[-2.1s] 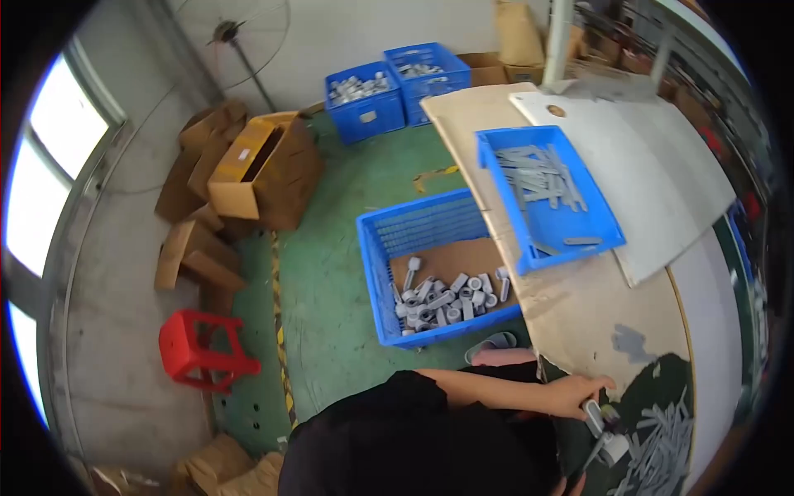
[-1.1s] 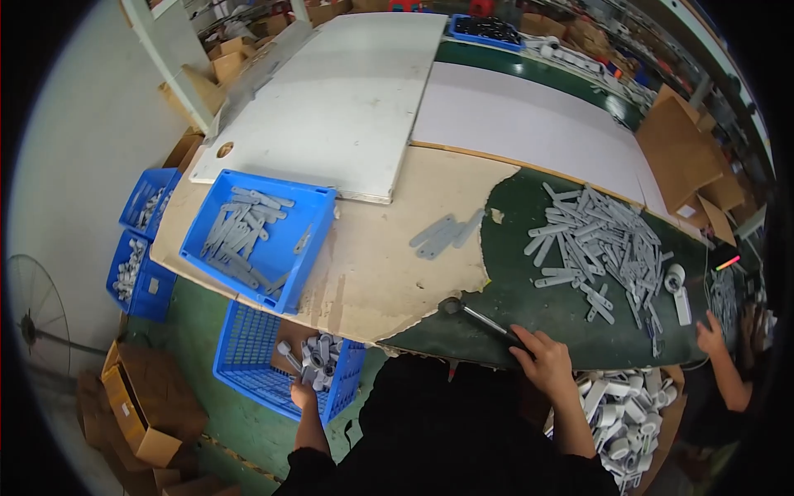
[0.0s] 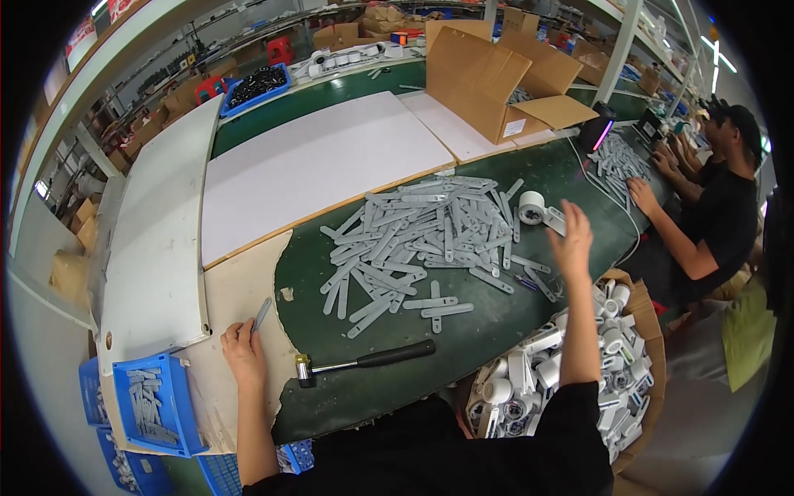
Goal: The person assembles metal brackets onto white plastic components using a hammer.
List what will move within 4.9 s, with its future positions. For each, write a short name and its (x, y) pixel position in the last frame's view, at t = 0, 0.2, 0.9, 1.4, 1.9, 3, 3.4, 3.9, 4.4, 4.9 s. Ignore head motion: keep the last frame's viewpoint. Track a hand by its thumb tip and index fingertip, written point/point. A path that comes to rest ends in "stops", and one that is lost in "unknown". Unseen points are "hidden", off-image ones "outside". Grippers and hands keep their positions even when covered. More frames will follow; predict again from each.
hammer with black handle: (362, 361) (362, 361) (362, 361) (362, 361) (362, 361) (363, 361) (367, 355) (366, 370) (372, 370) (345, 366)
white plastic fan body: (542, 213) (543, 214) (297, 312) (271, 318) (260, 325) (265, 320) (269, 326) (295, 359) stops
gray bracket strip: hidden hidden hidden (469, 215) (351, 353) (252, 330) (257, 337) (289, 368) stops
left hand: (255, 336)/(248, 320) (233, 334)/(226, 320) (311, 321)/(306, 309) (268, 335)/(258, 322) (351, 366)/(357, 363) (246, 328)/(240, 324) (269, 343)/(249, 333) (290, 374)/(275, 357) (288, 376)/(281, 361) (294, 380)/(283, 365)
right hand: (554, 230)/(567, 203) (560, 236)/(566, 217) (442, 235)/(442, 228) (464, 209)/(469, 204) (374, 357)/(378, 351) (398, 378)/(398, 363) (404, 380)/(402, 365) (402, 400)/(398, 384) (403, 399)/(399, 384) (382, 393)/(369, 372)

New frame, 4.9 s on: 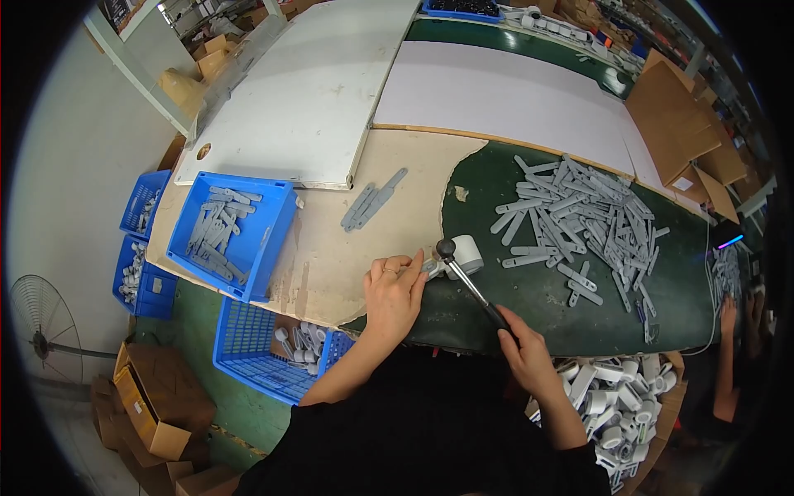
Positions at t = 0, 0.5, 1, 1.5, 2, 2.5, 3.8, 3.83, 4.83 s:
hammer with black handle: (476, 290) (471, 288) (483, 281) (453, 306) (433, 309) (430, 313) (472, 292) (471, 292) (486, 301)
white plastic fan body: (449, 260) (449, 260) (438, 267) (445, 267) (443, 265) (444, 266) (296, 363) (300, 363) hidden
gray bracket strip: (431, 267) (428, 267) (420, 275) (408, 287) (425, 274) (425, 274) hidden hidden hidden
left hand: (423, 276)/(422, 256) (426, 275)/(421, 254) (417, 283)/(406, 258) (415, 292)/(403, 276) (407, 298)/(382, 261) (404, 298)/(380, 261) (293, 371)/(289, 371) (294, 369)/(291, 369) (482, 257)/(483, 243)
right hand: (503, 333)/(502, 307) (508, 329)/(507, 297) (508, 335)/(510, 302) (490, 349)/(486, 318) (478, 350)/(470, 321) (472, 355)/(466, 324) (506, 324)/(506, 300) (505, 324)/(505, 300) (569, 236)/(565, 231)

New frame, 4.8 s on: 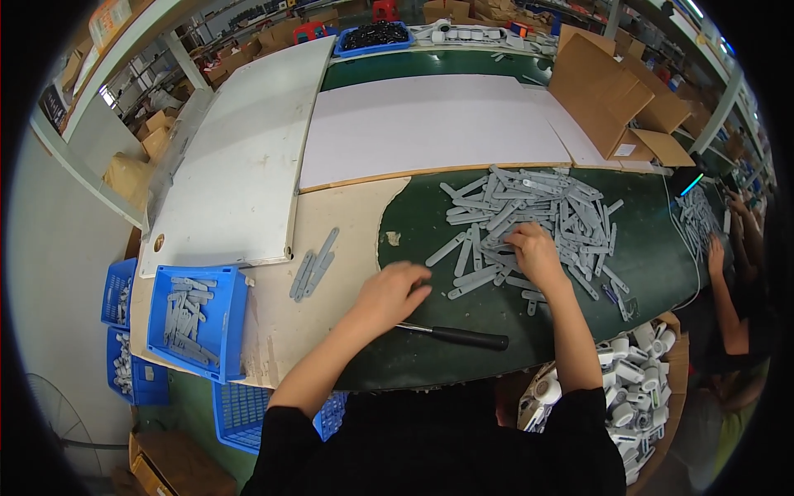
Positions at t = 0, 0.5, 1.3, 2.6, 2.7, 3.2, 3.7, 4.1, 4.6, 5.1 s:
bunch of gray bracket strips: (509, 239) (499, 245) (475, 308) (524, 230) (534, 228) (536, 262) (547, 257) (538, 290) (562, 275) (566, 274)
gray bracket strip: hidden hidden hidden hidden hidden (498, 273) (498, 273) (486, 280) (457, 261) (471, 261)
gray bracket strip: (445, 249) (455, 246) (457, 235) (473, 230) (473, 229) (473, 232) (473, 263) hidden hidden hidden
left hand: (426, 294)/(425, 279) (445, 256)/(440, 247) (454, 247)/(446, 242) (478, 268)/(482, 250) (479, 270)/(483, 254) (474, 272)/(478, 260) (480, 243)/(481, 242) (472, 283)/(470, 272) (453, 274)/(457, 273) (458, 273)/(459, 263)
right hand: (514, 245)/(509, 241) (511, 255)/(506, 237) (488, 307)/(486, 289) (512, 243)/(521, 231) (519, 238)/(527, 233) (527, 250)/(531, 247) (533, 249)/(529, 257) (542, 295)/(545, 281) (552, 274)/(553, 276) (562, 264)/(555, 265)

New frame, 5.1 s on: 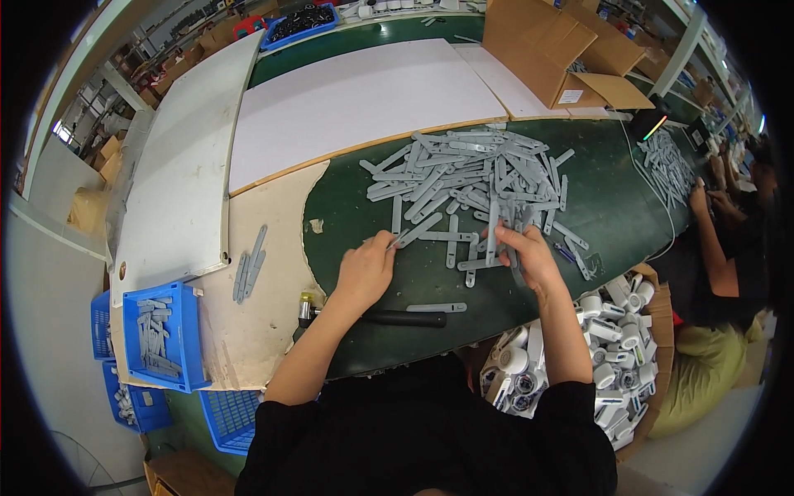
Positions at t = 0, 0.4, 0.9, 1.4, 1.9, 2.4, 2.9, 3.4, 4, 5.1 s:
bunch of gray bracket strips: (506, 238) (508, 228) (493, 251) (494, 248) (438, 268) (440, 305) (469, 245) (453, 229) (485, 244) (583, 247)
gray bracket strip: (399, 238) (347, 229) stops
left hand: (388, 253)/(388, 242) (424, 292)/(424, 275) (425, 297)/(419, 291) (435, 293)/(429, 284) (350, 253)/(347, 231) (411, 244)/(410, 225) (440, 244)/(438, 230) (407, 219)/(399, 213) (361, 251)/(352, 244) (384, 230)/(371, 225)
right hand: (500, 228)/(494, 230) (507, 236)/(509, 210) (495, 261)/(498, 245) (487, 267)/(492, 254) (438, 284)/(441, 263) (460, 318)/(456, 298) (473, 259)/(490, 250) (450, 245)/(468, 237) (475, 253)/(476, 247) (579, 258)/(587, 253)

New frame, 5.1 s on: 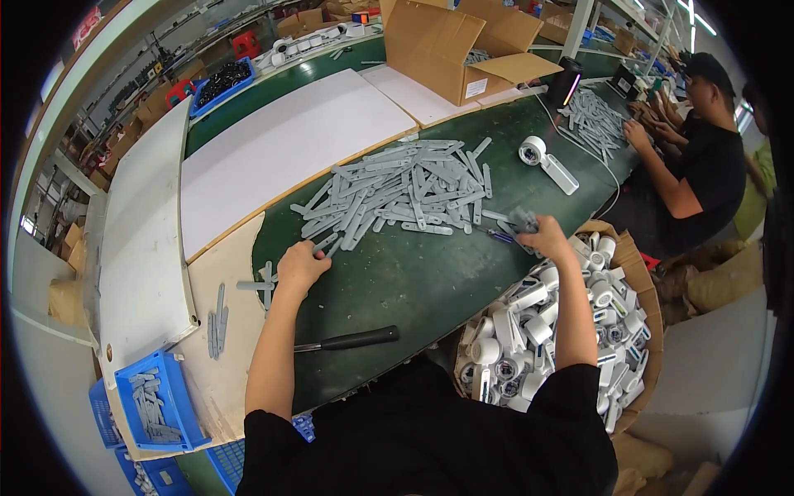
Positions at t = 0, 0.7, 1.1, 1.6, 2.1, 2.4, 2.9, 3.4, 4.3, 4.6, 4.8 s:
bunch of gray bracket strips: (524, 226) (521, 198) (506, 210) (471, 217) (496, 166) (488, 141) (478, 143) (480, 142) (463, 162) (485, 125) (516, 124)
left hand: (328, 262)/(315, 261) (381, 258)/(383, 261) (405, 254)/(410, 255) (454, 237)/(448, 229) (357, 242)/(339, 230) (350, 247)/(340, 244) (353, 242)/(347, 238) (360, 245)/(354, 240) (434, 202)/(427, 197) (437, 200)/(430, 188) (379, 236)/(376, 224)
right hand: (522, 237)/(530, 230) (515, 214)/(521, 205) (508, 224)/(517, 214) (451, 228)/(448, 224) (492, 184)/(505, 180) (488, 167)/(499, 157) (490, 169)/(495, 158) (484, 164)/(493, 163) (456, 178)/(448, 176) (472, 137)/(472, 135) (502, 130)/(514, 131)

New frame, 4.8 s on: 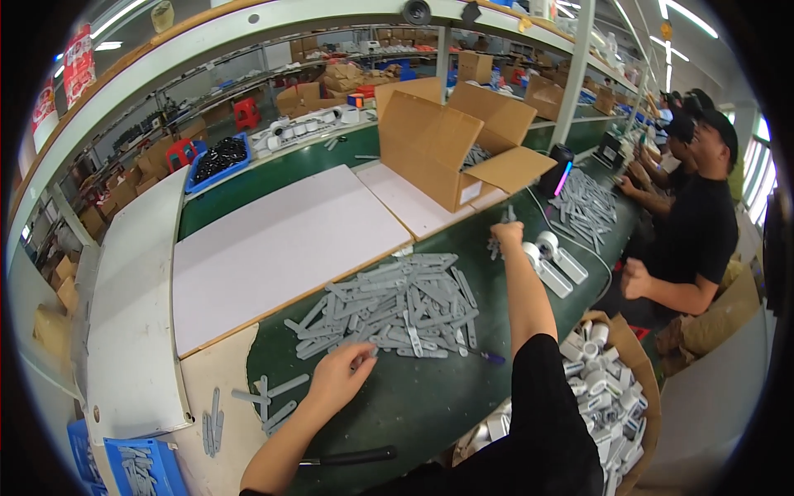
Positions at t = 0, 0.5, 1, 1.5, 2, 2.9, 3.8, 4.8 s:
hammer with black handle: (337, 459) (337, 459) (337, 459) (337, 459) (337, 459) (360, 448) (419, 435) (419, 435)
white plastic fan body: (545, 269) (545, 269) (524, 263) (384, 386) (258, 463) (313, 424) (323, 452) (318, 455)
white plastic fan body: (560, 255) (560, 255) (539, 254) (357, 373) (253, 444) (278, 417) (288, 442) (266, 457)
left hand: (369, 363)/(366, 350) (314, 403)/(312, 391) (327, 419)/(326, 409) (398, 418)/(372, 383) (304, 468)/(286, 425) (315, 439)/(284, 402) (312, 468)/(289, 428) (349, 354)/(338, 346)
right hand: (487, 229)/(498, 228) (502, 206)/(511, 206) (533, 282)/(547, 269) (399, 403)/(396, 387) (319, 491)/(295, 454) (403, 444)/(390, 432) (404, 344)/(404, 335) (380, 346)/(370, 339)

